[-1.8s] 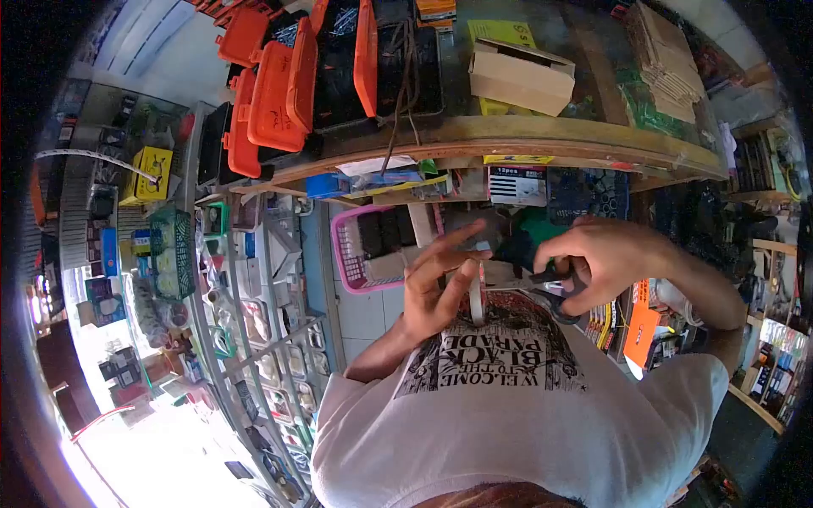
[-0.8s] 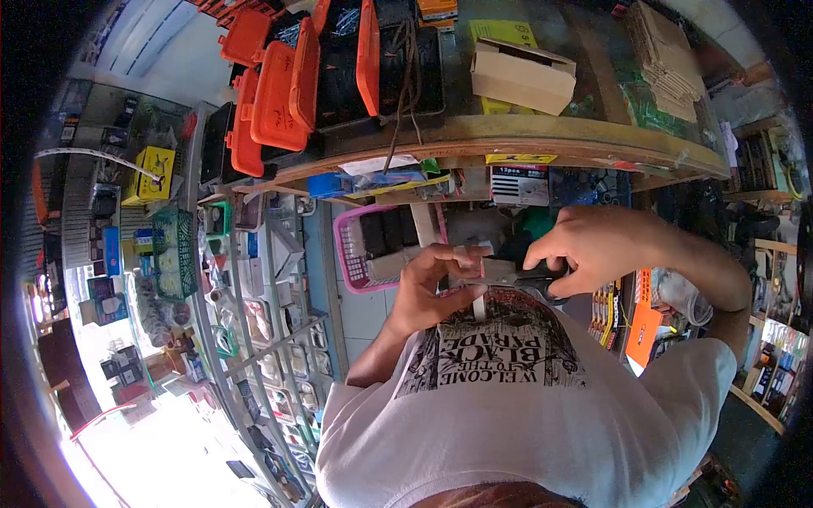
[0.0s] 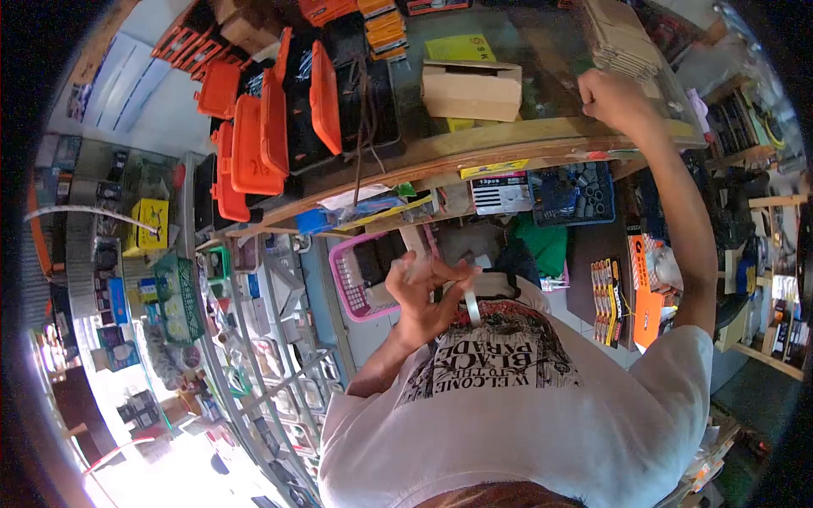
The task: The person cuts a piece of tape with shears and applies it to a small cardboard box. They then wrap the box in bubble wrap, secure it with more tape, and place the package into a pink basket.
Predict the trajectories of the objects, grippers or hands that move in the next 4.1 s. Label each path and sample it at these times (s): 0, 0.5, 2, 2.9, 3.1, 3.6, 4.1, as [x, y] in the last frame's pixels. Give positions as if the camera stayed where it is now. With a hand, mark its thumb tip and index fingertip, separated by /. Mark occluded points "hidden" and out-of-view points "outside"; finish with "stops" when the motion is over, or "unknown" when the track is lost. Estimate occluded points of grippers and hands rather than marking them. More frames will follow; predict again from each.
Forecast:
roll of clear tape: [470, 302] [461, 297] [551, 98] stops
small cardboard box: [471, 91] [471, 91] [471, 91] [471, 91] [460, 83] [450, 88] [453, 86]
left hand: [463, 281]/[413, 248] [446, 279]/[386, 250] [522, 207]/[501, 157] [509, 122]/[478, 53] [528, 107]/[513, 52] [496, 116]/[487, 80] [498, 115]/[479, 70]
right hand: [589, 98]/[590, 92] [466, 323]/[460, 317] [578, 123]/[573, 94] [589, 132]/[605, 118] [581, 91]/[577, 72] [549, 121]/[540, 93] [556, 118]/[535, 99]

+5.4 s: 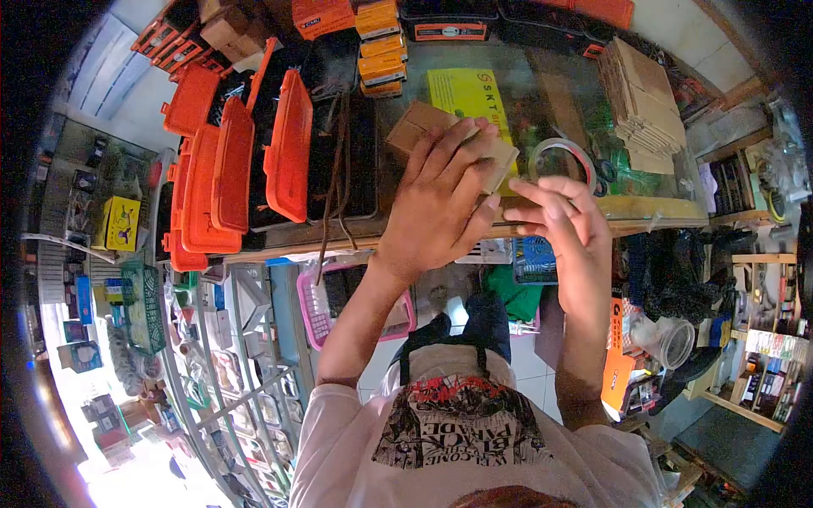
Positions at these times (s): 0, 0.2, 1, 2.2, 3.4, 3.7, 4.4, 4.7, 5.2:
roll of clear tape: [561, 169] [561, 169] [561, 169] [561, 169] [561, 169] [561, 169] [561, 169] [561, 174] [555, 199]
left hand: [492, 202]/[489, 161] [491, 202]/[489, 164] [492, 205]/[492, 169] [489, 210]/[482, 170] [481, 208]/[482, 139] [489, 208]/[486, 147] [489, 201]/[479, 164] [482, 198]/[475, 163] [500, 270]/[488, 225]
right hand: [553, 200]/[539, 182] [528, 181]/[545, 170] [506, 189]/[518, 176] [478, 244]/[494, 183] [526, 195]/[505, 164] [537, 185]/[529, 150] [525, 188]/[502, 164] [555, 187]/[543, 159] [563, 248]/[570, 234]

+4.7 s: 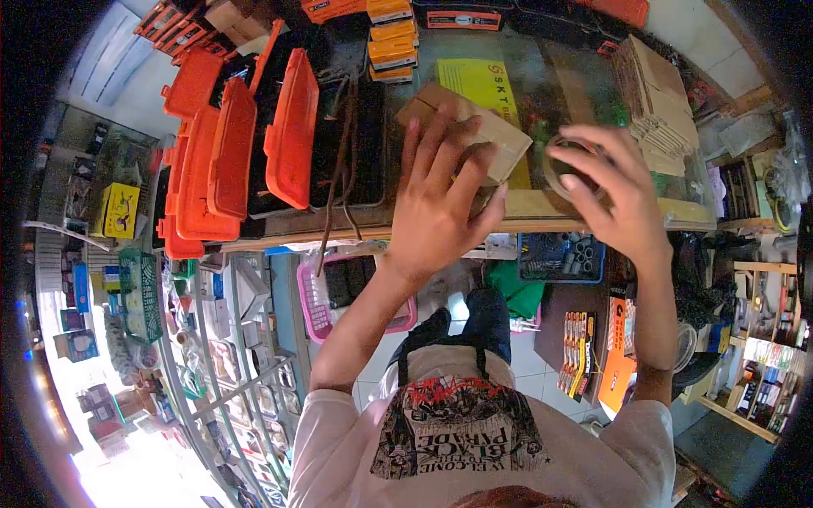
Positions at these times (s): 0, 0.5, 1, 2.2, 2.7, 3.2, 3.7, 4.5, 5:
roll of clear tape: [574, 169] [570, 195] [547, 257] [460, 319] [453, 321] [449, 306] [450, 300] [462, 300] [454, 297]
left hand: [494, 189]/[490, 152] [512, 264]/[502, 216] [520, 297]/[522, 260] [499, 384]/[449, 343] [489, 381]/[426, 302] [481, 368]/[426, 278] [475, 345]/[427, 278] [489, 344]/[447, 258] [478, 334]/[444, 263]
right hand: [571, 181]/[560, 151] [577, 244]/[585, 229] [536, 329]/[553, 312] [492, 388]/[475, 380] [491, 396]/[480, 369] [480, 376]/[480, 373] [478, 364]/[487, 352] [483, 329]/[479, 280] [481, 329]/[485, 316]

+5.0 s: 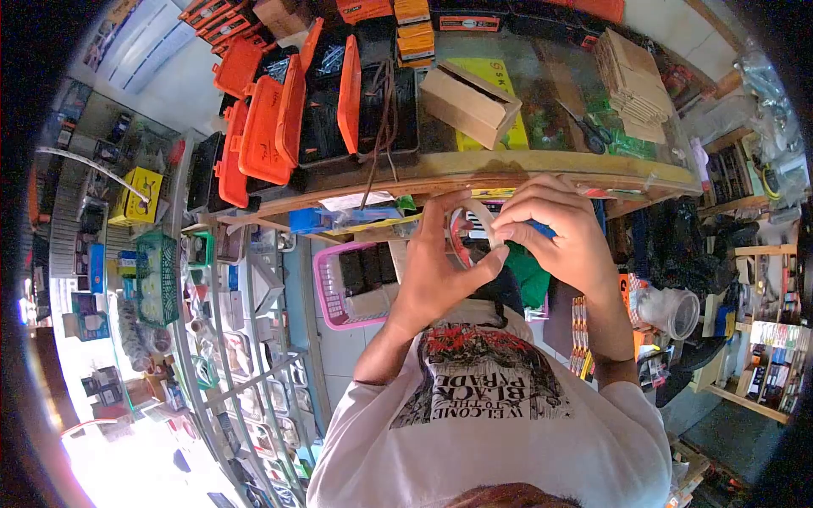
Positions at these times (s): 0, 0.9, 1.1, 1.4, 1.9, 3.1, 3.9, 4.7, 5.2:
black-handled scissors: [588, 130] [588, 130] [588, 130] [588, 130] [588, 130] [621, 182] [521, 331] [593, 221] [600, 133]
roll of clear tape: [474, 235] [466, 272] [469, 290] [468, 331] [474, 332] [460, 341] [468, 348] [469, 324] [469, 303]
left hand: [497, 255]/[465, 197] [482, 279]/[463, 241] [483, 287]/[466, 270] [474, 312]/[471, 294] [474, 304]/[469, 298] [455, 311]/[457, 302] [472, 314]/[471, 305] [476, 353]/[455, 282] [494, 348]/[383, 285]
right hand: [501, 236]/[503, 225] [487, 258]/[489, 251] [486, 263]/[488, 258] [486, 293]/[489, 288] [480, 297]/[483, 289] [619, 197]/[608, 155] [548, 344]/[524, 323] [606, 242]/[597, 210] [615, 133]/[612, 118]

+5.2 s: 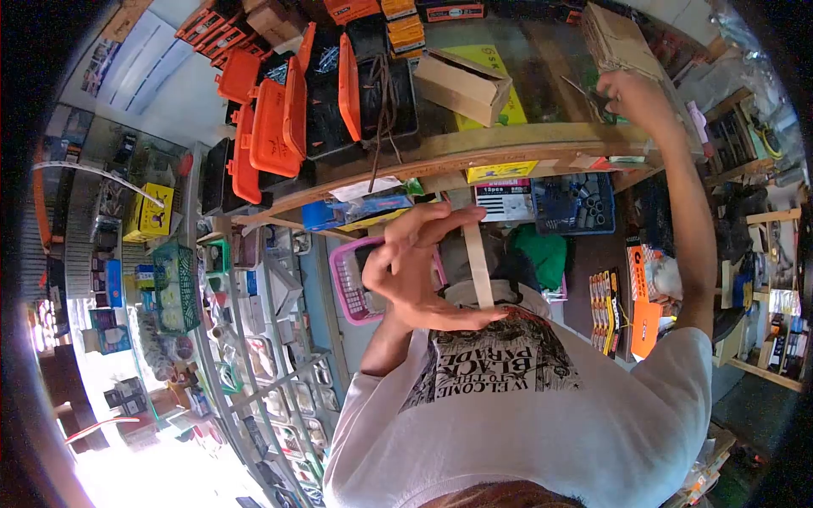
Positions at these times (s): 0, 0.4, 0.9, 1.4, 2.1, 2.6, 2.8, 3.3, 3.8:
roll of clear tape: [476, 260] [484, 243] [453, 233] [407, 261] [388, 279] [396, 281] [383, 268] [404, 254] [417, 251]
piece of clear tape: hidden hidden hidden [406, 393] [397, 418] [394, 422] [386, 415] [401, 406] [405, 396]
left hand: [507, 310]/[391, 242] [516, 302]/[440, 240] [478, 320]/[432, 254] [423, 378]/[396, 311] [406, 416]/[363, 355] [427, 414]/[372, 451] [381, 438]/[343, 383] [401, 413]/[395, 319] [429, 370]/[398, 316]
right hand: [608, 100]/[603, 86] [512, 306]/[498, 219] [475, 266]/[486, 244] [448, 294]/[445, 279] [433, 317]/[426, 302] [431, 319]/[445, 308] [442, 320]/[423, 307] [449, 323]/[448, 301] [462, 308]/[458, 307]

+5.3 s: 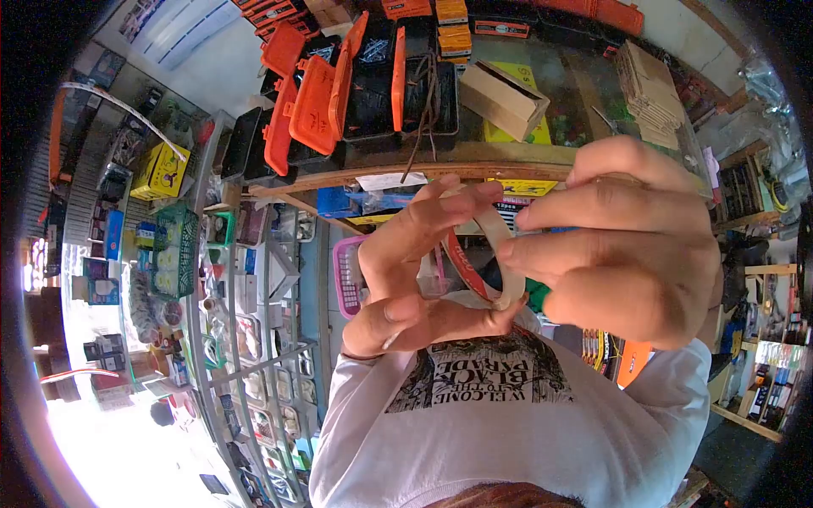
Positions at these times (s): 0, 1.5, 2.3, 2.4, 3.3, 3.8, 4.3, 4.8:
roll of clear tape: [485, 254] [489, 253] [474, 274] [469, 273] [496, 256] [498, 247] [517, 215] [557, 172]
piece of clear tape: [391, 340] [439, 393] hidden hidden hidden hidden hidden hidden
left hand: [523, 287]/[416, 296] [531, 312]/[473, 353] [521, 306]/[416, 336] [524, 309]/[408, 344] [547, 284]/[459, 291] [546, 282]/[476, 262] [551, 245]/[482, 167] [581, 235]/[491, 141]
right hand: [531, 274]/[560, 275] [507, 310]/[539, 316] [544, 340]/[542, 348] [538, 342]/[534, 350] [550, 265]/[551, 234] [543, 254]/[566, 251] [567, 215]/[575, 199] [564, 256]/[571, 212]

